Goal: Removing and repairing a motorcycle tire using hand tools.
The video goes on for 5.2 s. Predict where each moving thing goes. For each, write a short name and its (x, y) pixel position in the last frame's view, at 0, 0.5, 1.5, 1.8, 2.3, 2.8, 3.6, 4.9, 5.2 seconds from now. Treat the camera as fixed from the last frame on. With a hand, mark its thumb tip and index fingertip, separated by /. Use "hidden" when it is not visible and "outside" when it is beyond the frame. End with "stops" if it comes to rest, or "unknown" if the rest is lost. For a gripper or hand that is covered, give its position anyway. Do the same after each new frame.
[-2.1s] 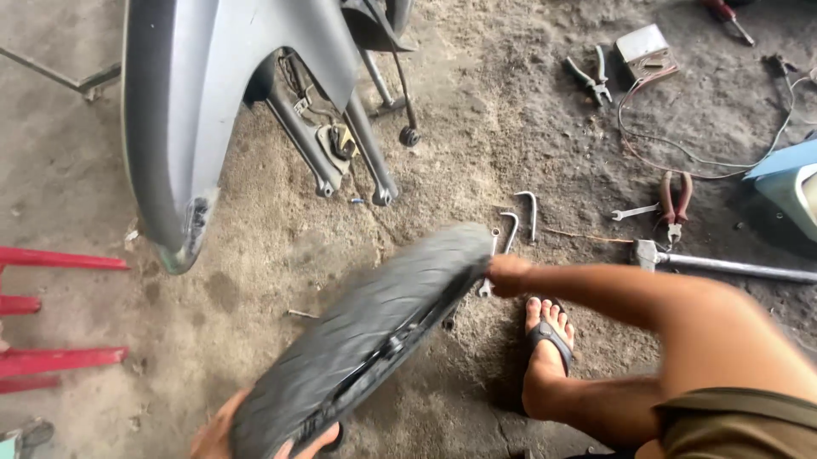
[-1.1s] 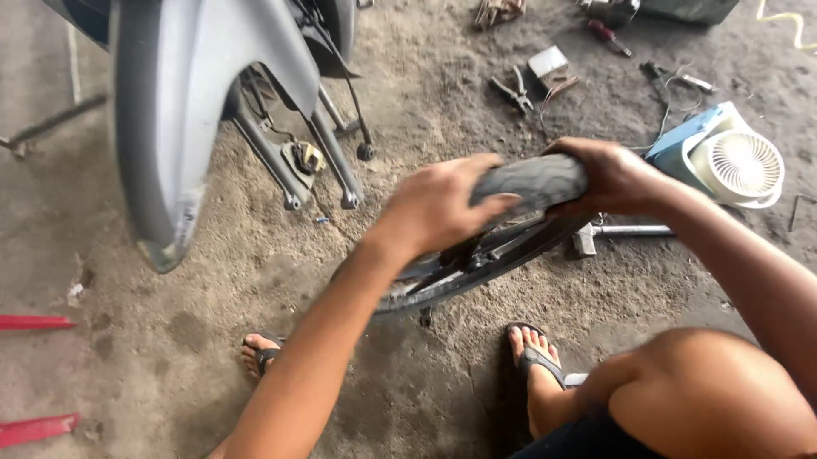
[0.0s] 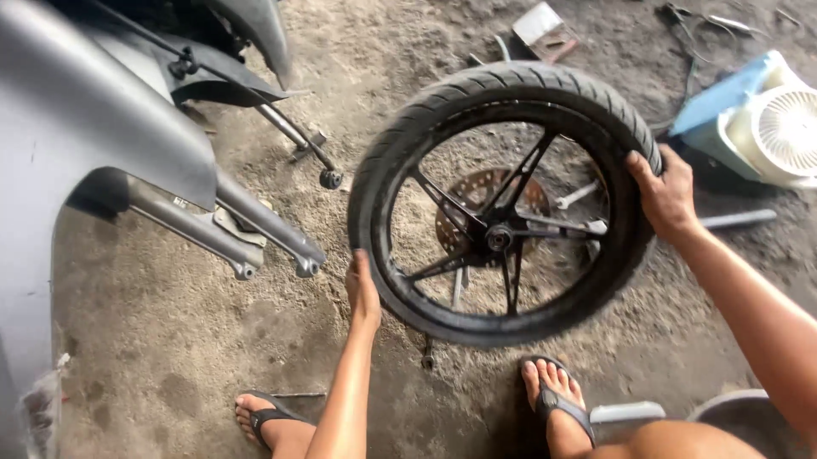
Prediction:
black motorcycle wheel with tire: (503, 214) (439, 233) (435, 242) (439, 240) (434, 235) stops
left hand: (360, 251)/(382, 267) (345, 266)/(348, 300) (386, 299)/(382, 302) (420, 316)/(414, 316) (472, 300)/(467, 306) (486, 301)/(480, 305) (461, 283)/(466, 304) (466, 281)/(459, 289) (463, 282)/(464, 299)
right hand: (629, 159)/(639, 162) (489, 152)/(511, 163) (611, 180)/(612, 175) (575, 204)/(569, 186) (567, 209)/(575, 198) (564, 244)/(563, 235) (508, 321)/(526, 307) (499, 320)/(517, 307) (501, 319)/(518, 308)

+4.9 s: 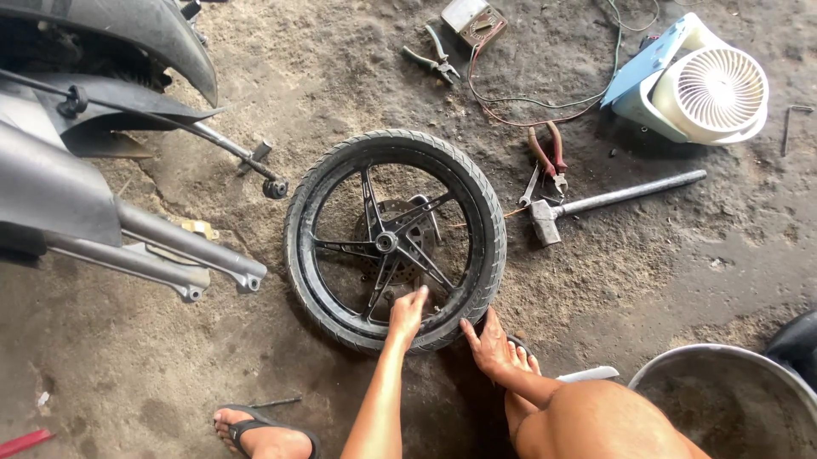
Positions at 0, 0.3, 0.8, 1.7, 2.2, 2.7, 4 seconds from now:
left hand: (424, 288)/(422, 295) (422, 290)/(427, 305) (425, 288)/(425, 300) (420, 288)/(427, 312) (427, 293)/(430, 305) (436, 312)/(435, 310) (427, 306)/(425, 300)
right hand: (463, 322)/(483, 305) (465, 322)/(484, 307) (464, 322)/(482, 306) (464, 314)/(485, 308) (465, 314)/(483, 309) (494, 300)/(495, 295) (429, 289)/(423, 290)

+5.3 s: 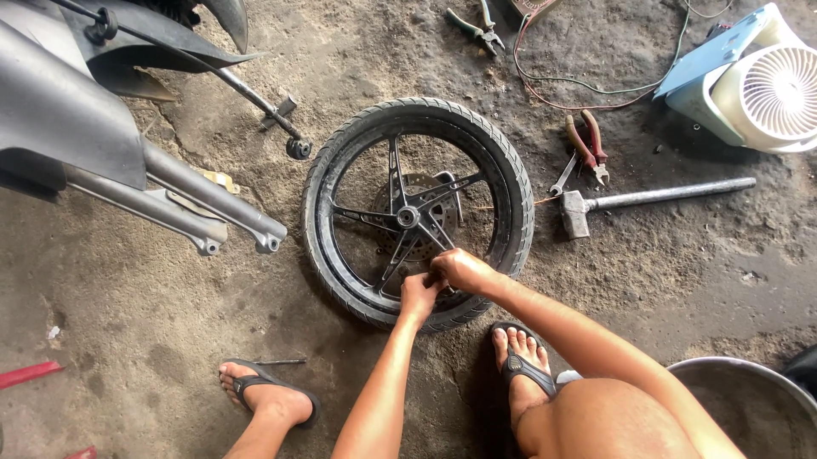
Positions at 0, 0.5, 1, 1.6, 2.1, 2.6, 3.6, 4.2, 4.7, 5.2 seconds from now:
left hand: (445, 283)/(441, 282) (441, 283)/(441, 278) (437, 286)/(442, 284) (435, 272)/(434, 272) (441, 269)/(440, 264) (444, 271)/(443, 265) (443, 268)/(443, 267) (441, 271)/(442, 269) (440, 270)/(445, 269) (444, 271)/(450, 270)
right hand: (442, 271)/(439, 274) (443, 275)/(439, 273) (433, 273)/(439, 270) (437, 270)/(441, 265) (456, 275)/(452, 259) (454, 279)/(454, 281) stops

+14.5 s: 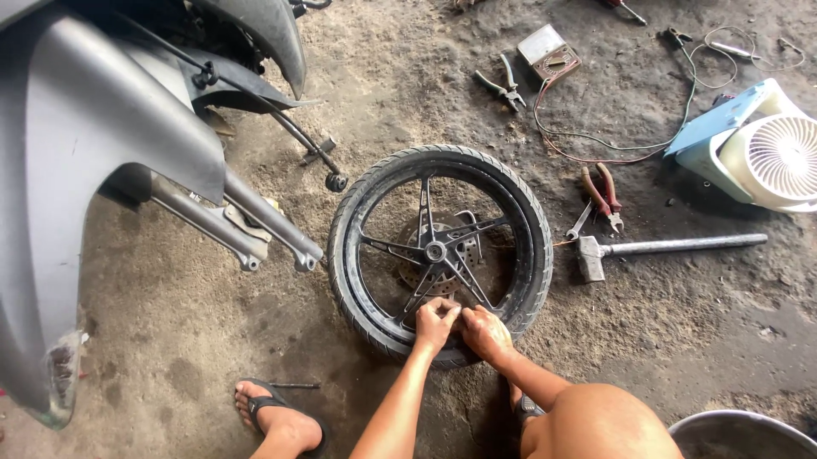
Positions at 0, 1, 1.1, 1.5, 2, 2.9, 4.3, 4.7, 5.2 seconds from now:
left hand: (460, 308)/(457, 311) (460, 306)/(451, 312) (459, 302)/(451, 311) (456, 310)/(454, 310) (458, 308)/(449, 312) (452, 312)/(450, 307) (457, 324)/(455, 327) (438, 305)/(440, 300) (448, 314)/(448, 307)
right hand: (460, 327)/(466, 320) (455, 327)/(465, 322) (456, 327)/(464, 322) (458, 326)/(466, 320) (461, 329)/(464, 319) (459, 320)/(464, 320) (474, 296)/(473, 293) (458, 313)/(460, 310) (452, 323)/(456, 321)

